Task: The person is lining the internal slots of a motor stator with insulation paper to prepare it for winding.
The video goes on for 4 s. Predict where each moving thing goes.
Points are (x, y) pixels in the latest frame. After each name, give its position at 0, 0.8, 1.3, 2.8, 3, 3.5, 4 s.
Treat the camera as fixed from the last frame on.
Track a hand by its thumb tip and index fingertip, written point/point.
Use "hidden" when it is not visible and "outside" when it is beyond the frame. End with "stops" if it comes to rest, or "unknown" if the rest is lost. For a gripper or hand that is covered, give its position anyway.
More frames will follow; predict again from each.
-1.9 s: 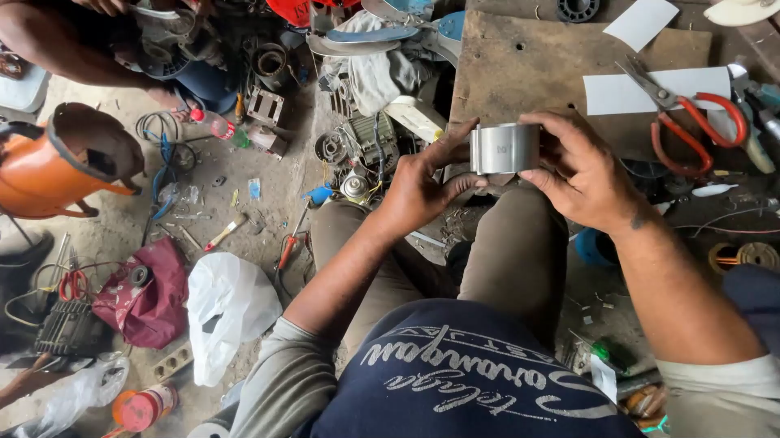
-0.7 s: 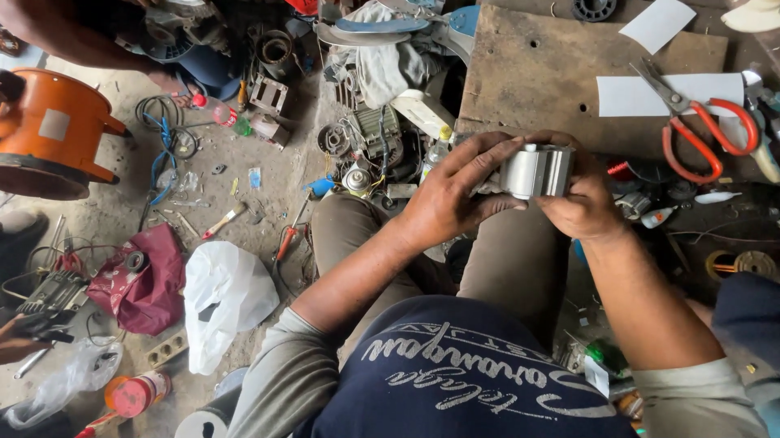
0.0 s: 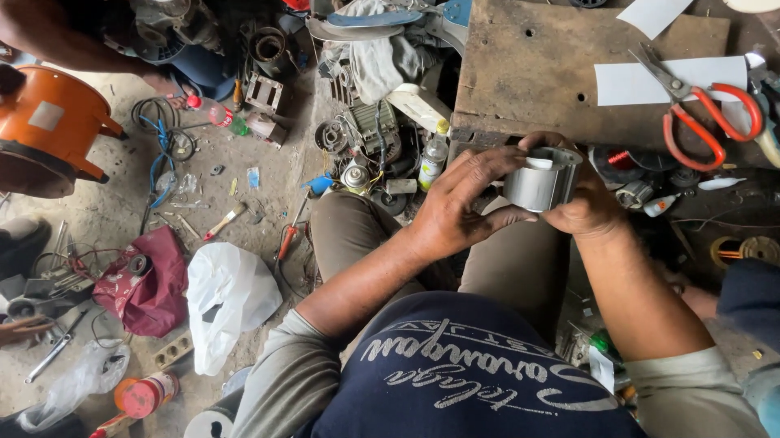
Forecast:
silver metal motor stator: (541, 180) (521, 95) (524, 94) (511, 71) (511, 71) (525, 98) (524, 87)
red-handled scissors: (691, 103) (691, 103) (691, 103) (691, 103) (691, 103) (696, 102) (719, 98)
small white insulation paper piece: (540, 162) (534, 131) (531, 115) (510, 92) (510, 92) (532, 119) (530, 103)
left hand: (536, 210)/(523, 158) (494, 141)/(497, 69) (485, 125)/(504, 70) (493, 81)/(489, 51) (493, 84)/(491, 54) (500, 134)/(507, 73) (505, 123)/(533, 47)
right hand: (548, 207)/(529, 146) (544, 112)/(533, 58) (626, 109)/(626, 81) (607, 126)/(604, 116) (609, 126)/(606, 115) (710, 136)/(718, 100) (719, 143)/(762, 105)

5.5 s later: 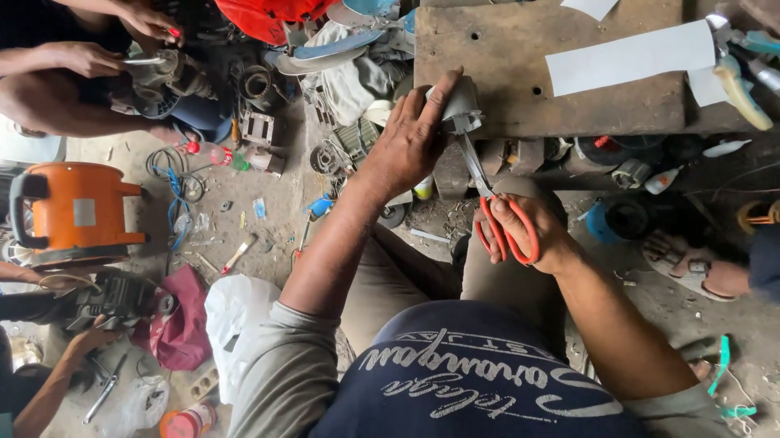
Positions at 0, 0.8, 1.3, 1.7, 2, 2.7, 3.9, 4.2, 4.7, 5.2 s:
silver metal motor stator: (458, 105) (457, 104) (459, 101) (461, 98) (464, 99) (461, 97) (453, 95) (453, 91) (441, 93) (443, 92)
red-handled scissors: (490, 201) (476, 180) (476, 170) (483, 159) (486, 149) (536, 188) (607, 87) stops
small white insulation paper piece: (464, 123) (466, 121) (469, 120) (471, 115) (474, 116) (466, 115) (456, 111) (458, 106) (442, 103) (449, 106)
left hand: (444, 132)/(454, 71) (441, 138)/(451, 75) (446, 133)/(454, 72) (449, 132)/(453, 69) (447, 133)/(458, 68) (448, 135)/(460, 60) (448, 110)/(451, 53) (450, 97)/(452, 48) (423, 81)/(437, 83) (439, 89)/(434, 54)
right hand: (498, 203)/(480, 225) (480, 180)/(476, 208) (476, 173)/(480, 201) (474, 167)/(481, 200) (471, 156)/(486, 193) (542, 188)/(523, 208) (484, 127)/(482, 60) (485, 110)/(482, 63) (488, 117)/(489, 93) (493, 135)/(491, 123)

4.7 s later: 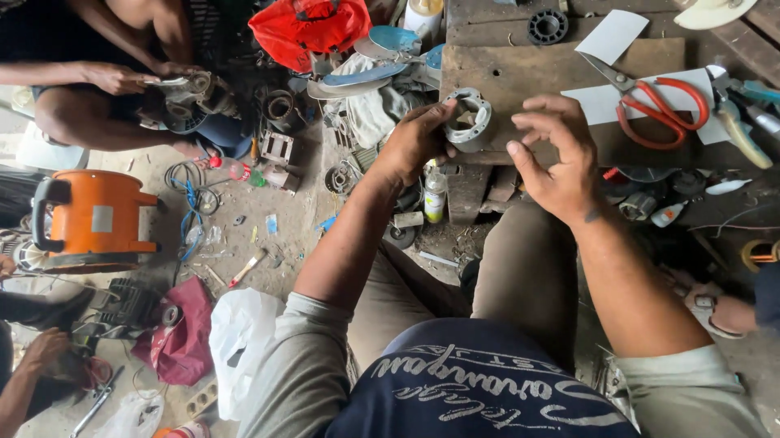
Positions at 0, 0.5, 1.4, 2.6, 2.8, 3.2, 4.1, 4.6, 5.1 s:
silver metal motor stator: (466, 116) (469, 114) (473, 115) (467, 95) stops
small white insulation paper piece: (466, 125) (474, 127) (477, 131) (470, 149) (461, 144) (436, 136) (453, 101) (419, 121) (456, 126)
small white insulation paper piece: (612, 36) (612, 36) (612, 36) (593, 37) (592, 31) (471, 135) (494, 58) (478, 85) (520, 72)
left hand: (450, 103)/(461, 108) (467, 110)/(461, 80) (470, 125)/(471, 84) (464, 150)/(448, 126) (453, 148)/(452, 126) (428, 133)/(433, 128) (450, 85)/(457, 95) (407, 109)/(415, 117) (447, 120)/(449, 131)
right hand: (512, 137)/(515, 114) (514, 155)/(513, 144) (484, 145)/(482, 148) (579, 62)/(616, 6) (601, 56)/(600, 45) (493, 161)/(471, 137) (500, 106)/(494, 63) (492, 115)/(491, 88) (538, 99)/(524, 73)

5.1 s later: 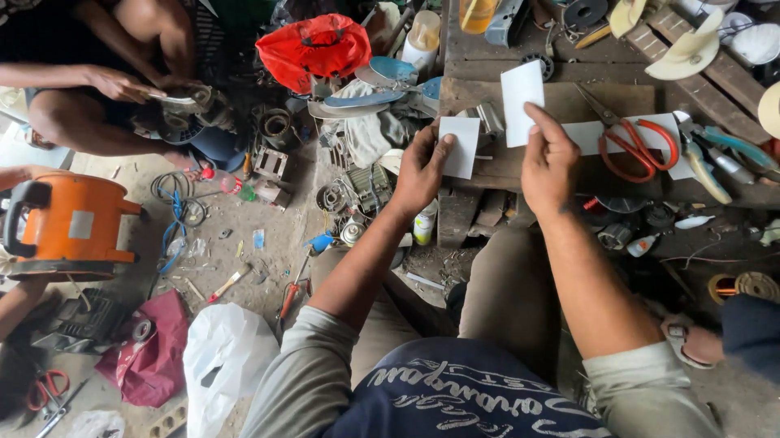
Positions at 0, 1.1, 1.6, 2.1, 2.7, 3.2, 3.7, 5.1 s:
red-handled scissors: (620, 130) (620, 130) (620, 130) (620, 130) (620, 130) (620, 130) (620, 130) (620, 167)
small white insulation paper piece: (458, 146) (471, 195) (464, 201) (478, 212) (490, 212) (516, 233) (617, 280) (497, 212)
small white insulation paper piece: (523, 102) (477, 192) (463, 200) (480, 210) (493, 211) (529, 238) (642, 293) (495, 211)
left hand: (451, 140)/(450, 150) (432, 181)/(430, 157) (450, 188)/(450, 209) (471, 202)/(460, 216) (482, 204)/(475, 219) (484, 222)/(479, 231) unknown
right hand: (535, 129)/(524, 103) (488, 206)/(488, 208) (481, 209)/(476, 210) (497, 205)/(489, 198) (514, 207)/(506, 195) (553, 253)/(563, 226) (627, 292)/(627, 283) (610, 202)/(625, 186)

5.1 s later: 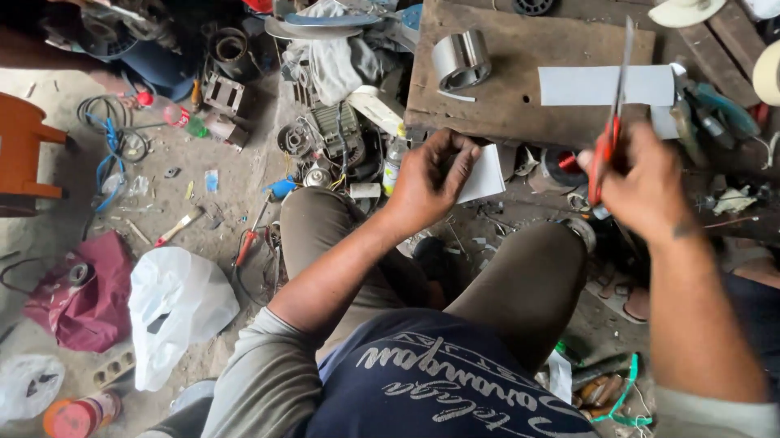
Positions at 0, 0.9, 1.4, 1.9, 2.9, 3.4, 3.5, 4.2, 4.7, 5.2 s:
red-handled scissors: (612, 124) (498, 236) (497, 236) (498, 233) (555, 217) (517, 227) (524, 223) (536, 177) (589, 131) (559, 170)
small white insulation paper piece: (480, 173) (465, 178) (469, 185) (473, 194) (471, 195) (464, 204) (466, 203) (503, 231) (492, 194) (501, 203)
small white insulation paper piece: (480, 173) (465, 178) (469, 185) (473, 194) (477, 192) (464, 204) (466, 203) (503, 231) (492, 194) (501, 203)
left hand: (474, 152)/(473, 155) (457, 156)/(457, 160) (461, 161)/(461, 165) (468, 171)/(468, 173) (436, 191)/(441, 177) (469, 191)/(464, 201) (451, 178)/(459, 200) (493, 238)/(493, 233) (487, 207)/(478, 214) (508, 216)/(484, 220)
right hand: (595, 162)/(612, 145) (493, 253)/(484, 256) (488, 247)/(484, 250) (485, 240)/(484, 245) (503, 225)/(512, 224) (481, 237)/(489, 234) (488, 233)/(495, 231) (521, 190)/(522, 185) (544, 154)/(551, 146) (518, 191)/(528, 190)

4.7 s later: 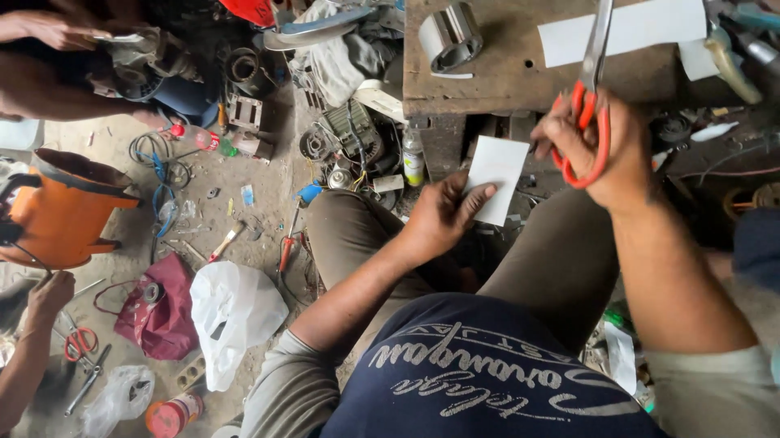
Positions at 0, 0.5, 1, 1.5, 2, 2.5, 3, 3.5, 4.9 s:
red-handled scissors: (586, 97) (562, 144) (556, 145) (518, 187) (507, 233) (492, 230) (491, 229) (494, 230) (507, 240)
small white insulation paper piece: (495, 179) (506, 187) (504, 191) (448, 144) (438, 146) (438, 147) (439, 149) (440, 150) (469, 174)
small white insulation paper piece: (495, 179) (506, 187) (504, 191) (448, 144) (438, 146) (438, 147) (439, 149) (440, 150) (469, 174)
left hand: (490, 193)/(484, 201) (511, 200)/(488, 207) (515, 200)/(497, 210) (472, 164)/(464, 186) (462, 163)/(457, 182) (460, 167)/(456, 184) (459, 168)/(457, 190) (461, 168)/(459, 191) (464, 154)/(451, 174)
right hand: (548, 128)/(554, 119) (526, 171)/(537, 169) (516, 172)/(532, 166) (509, 203)/(509, 206) (483, 244)/(482, 239) (484, 239)/(486, 255) (484, 238)/(483, 252) (482, 238)/(490, 249) (492, 233)/(497, 243)

